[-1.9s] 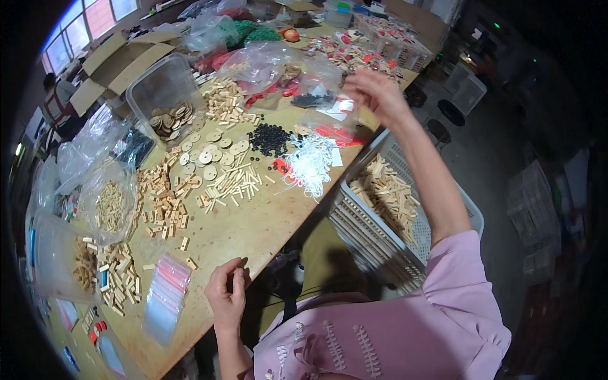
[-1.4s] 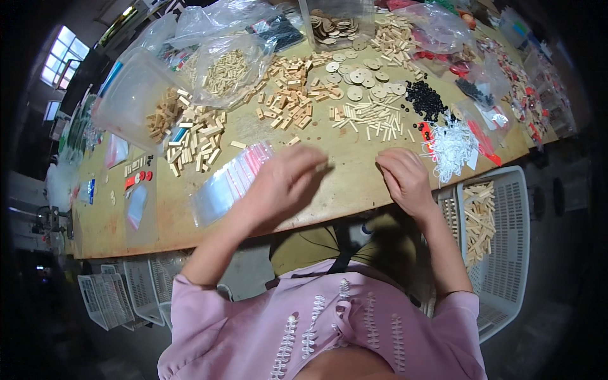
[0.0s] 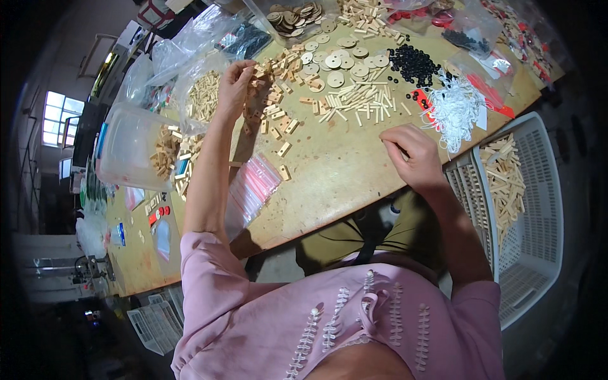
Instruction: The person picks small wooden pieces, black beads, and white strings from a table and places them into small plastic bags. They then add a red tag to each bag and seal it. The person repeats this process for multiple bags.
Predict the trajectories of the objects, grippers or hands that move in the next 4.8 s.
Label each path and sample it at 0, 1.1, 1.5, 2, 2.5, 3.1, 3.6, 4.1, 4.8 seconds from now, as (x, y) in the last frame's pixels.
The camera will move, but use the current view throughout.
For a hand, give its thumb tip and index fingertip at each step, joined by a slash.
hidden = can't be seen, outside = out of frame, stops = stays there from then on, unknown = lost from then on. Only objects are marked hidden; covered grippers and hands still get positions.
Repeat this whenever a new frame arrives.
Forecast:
left hand: (250, 66)/(252, 63) (291, 64)/(292, 46) (287, 54)/(281, 55) (244, 55)/(249, 56) (241, 57)/(253, 58) (257, 109)/(257, 96) (242, 85)/(247, 78) (247, 84)/(251, 82) (230, 104)/(230, 100)
right hand: (387, 143)/(386, 138) (393, 143)/(391, 138) (392, 140)/(390, 134) (378, 146)/(379, 129) (377, 130)/(383, 121) (383, 135)/(386, 124) (386, 136)/(386, 127) stops

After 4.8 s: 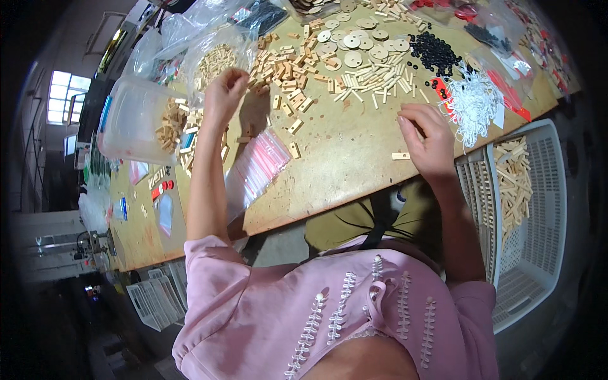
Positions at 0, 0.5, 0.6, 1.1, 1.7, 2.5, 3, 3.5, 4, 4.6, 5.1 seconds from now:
small clear zip bag: hidden hidden hidden hidden (254, 202) (360, 184) (365, 187) (337, 228) (338, 230) (336, 217) (344, 211)
small drilled wooden block: (401, 156) (399, 154) (389, 148) hidden hidden hidden hidden hidden hidden hidden hidden
small pale wooden block: (244, 140) (251, 135) (252, 130) hidden hidden hidden hidden hidden hidden hidden hidden
thick pale wooden block: hidden hidden hidden hidden hidden hidden hidden hidden (212, 161) (328, 216) hidden
small drilled wooden block: (295, 150) (295, 150) (295, 150) (295, 150) (295, 150) (295, 150) (295, 150) (295, 150) (295, 150) (295, 150) (296, 134)
left hand: (242, 78)/(242, 74) (248, 142)/(246, 133) (249, 136)/(247, 130) (239, 165)/(231, 164) (254, 195)/(251, 196) (361, 211)/(356, 203) (365, 226)/(358, 221) (255, 190)/(250, 176) (213, 167)/(207, 163) (320, 225)/(324, 210) (291, 132)/(293, 122)
right hand: (401, 123)/(404, 117) (399, 157)/(400, 143) (393, 148)/(395, 137) (337, 154)/(332, 148) (344, 188)/(339, 183) (366, 198)/(370, 205) (385, 191)/(384, 208) (363, 229)/(353, 226) (363, 230)/(352, 229) (343, 230)/(334, 218) (364, 224)/(357, 213)

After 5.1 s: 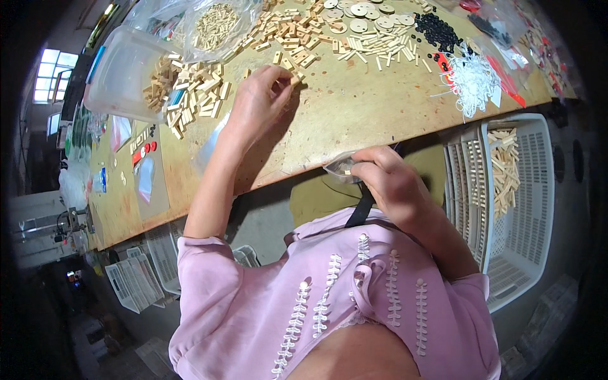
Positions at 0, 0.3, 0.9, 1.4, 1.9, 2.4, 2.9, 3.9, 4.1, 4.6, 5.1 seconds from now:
small clear zip bag: (343, 168) (345, 157) (343, 159) (368, 168) (382, 160) (392, 142) (390, 145) (414, 129) (422, 117) (433, 69) (428, 68)
bunch of thin wooden sticks: hidden hidden hidden hidden (343, 57) (391, 101) (393, 142) hidden hidden hidden hidden
round wooden disc: hidden hidden hidden hidden hidden hidden hidden (417, 115) (425, 109) (437, 69) (432, 68)
left hand: (289, 89)/(292, 79) (299, 88)/(293, 87) (299, 96)/(295, 93) (285, 62)/(281, 63) (342, 63)/(329, 58) (384, 109)/(376, 107) (375, 76)/(377, 68) (419, 110)/(419, 102) (409, 49)/(410, 45) (386, 2)/outside outside
right hand: (364, 183)/(357, 171) (367, 169)/(359, 159) (364, 173)/(353, 161) (384, 175)/(381, 165) (399, 175)/(396, 167) (407, 160)/(406, 153) (405, 161)/(402, 149) (425, 133)/(424, 124) (441, 127)/(440, 118) (449, 84)/(449, 72) (442, 83)/(440, 70)

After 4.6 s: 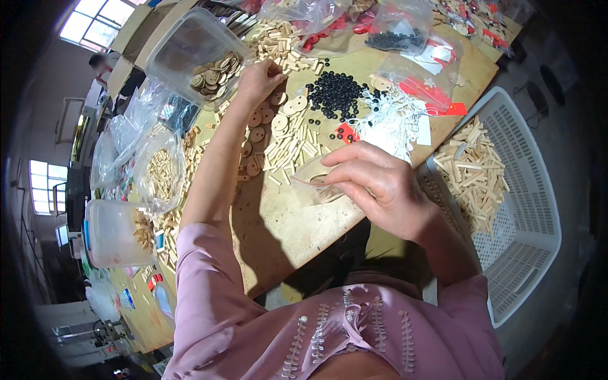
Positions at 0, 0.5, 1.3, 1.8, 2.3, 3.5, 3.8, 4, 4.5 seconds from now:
small clear zip bag: (315, 184) (314, 180) (300, 174) (296, 184) (307, 181) (288, 209) (280, 230) (278, 237) (305, 253)
bunch of small wooden pieces: hidden hidden hidden hidden hidden (286, 192) (270, 221) hidden hidden
left hand: (286, 77)/(276, 72) (269, 81)/(275, 72) (297, 155)/(299, 129) (270, 74)/(269, 70) (273, 64)/(275, 64) (277, 200)/(279, 178) (263, 226)/(274, 189) (252, 218)/(259, 183) (294, 128)/(298, 113)
right hand: (342, 185)/(333, 178) (338, 183)/(327, 175) (316, 174)/(310, 167) (323, 199)/(311, 193) (337, 196)/(325, 189) (307, 209)/(298, 205) (292, 230)/(287, 225) (291, 233)/(284, 229) (330, 251)/(318, 249)

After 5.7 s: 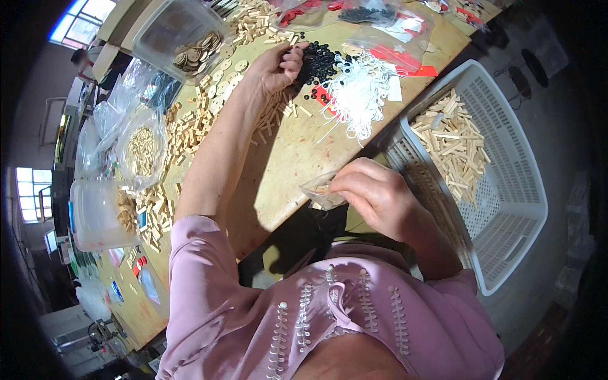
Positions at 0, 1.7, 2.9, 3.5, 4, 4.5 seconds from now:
small clear zip bag: (323, 192) (322, 197) (330, 190) (321, 202) stops
handful of black beads: hidden (292, 86) (305, 66) (294, 85) stops
left hand: (289, 43)/(307, 42) (279, 78)/(306, 60) (295, 49)/(319, 41) (279, 74)/(308, 55) (273, 77)/(305, 57) (290, 75)/(308, 59)

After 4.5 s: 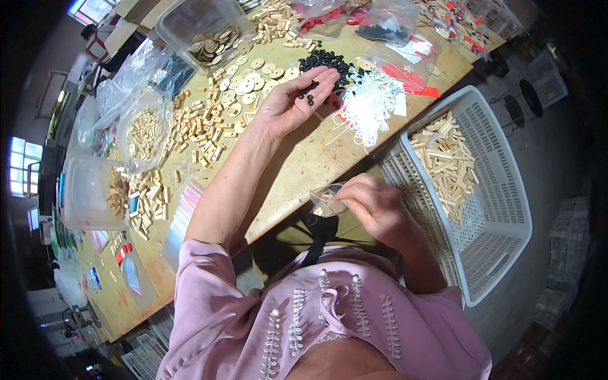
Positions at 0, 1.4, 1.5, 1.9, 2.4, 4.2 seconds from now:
small clear zip bag: (328, 200) (336, 194) (337, 195) (325, 212) (309, 223) (307, 209)
handful of black beads: (308, 92) (308, 75) (305, 71) (295, 122) (276, 177) hidden
left hand: (307, 79)/(324, 67) (307, 47)/(325, 47) (300, 50)/(321, 47) (265, 103)/(300, 82) (244, 158)/(274, 138) (249, 154)/(260, 134)
right hand: (345, 200)/(340, 195) (352, 194)/(349, 190) (353, 195)/(350, 191) (346, 209)/(342, 208) (328, 225)/(323, 222) (320, 198)/(315, 193)

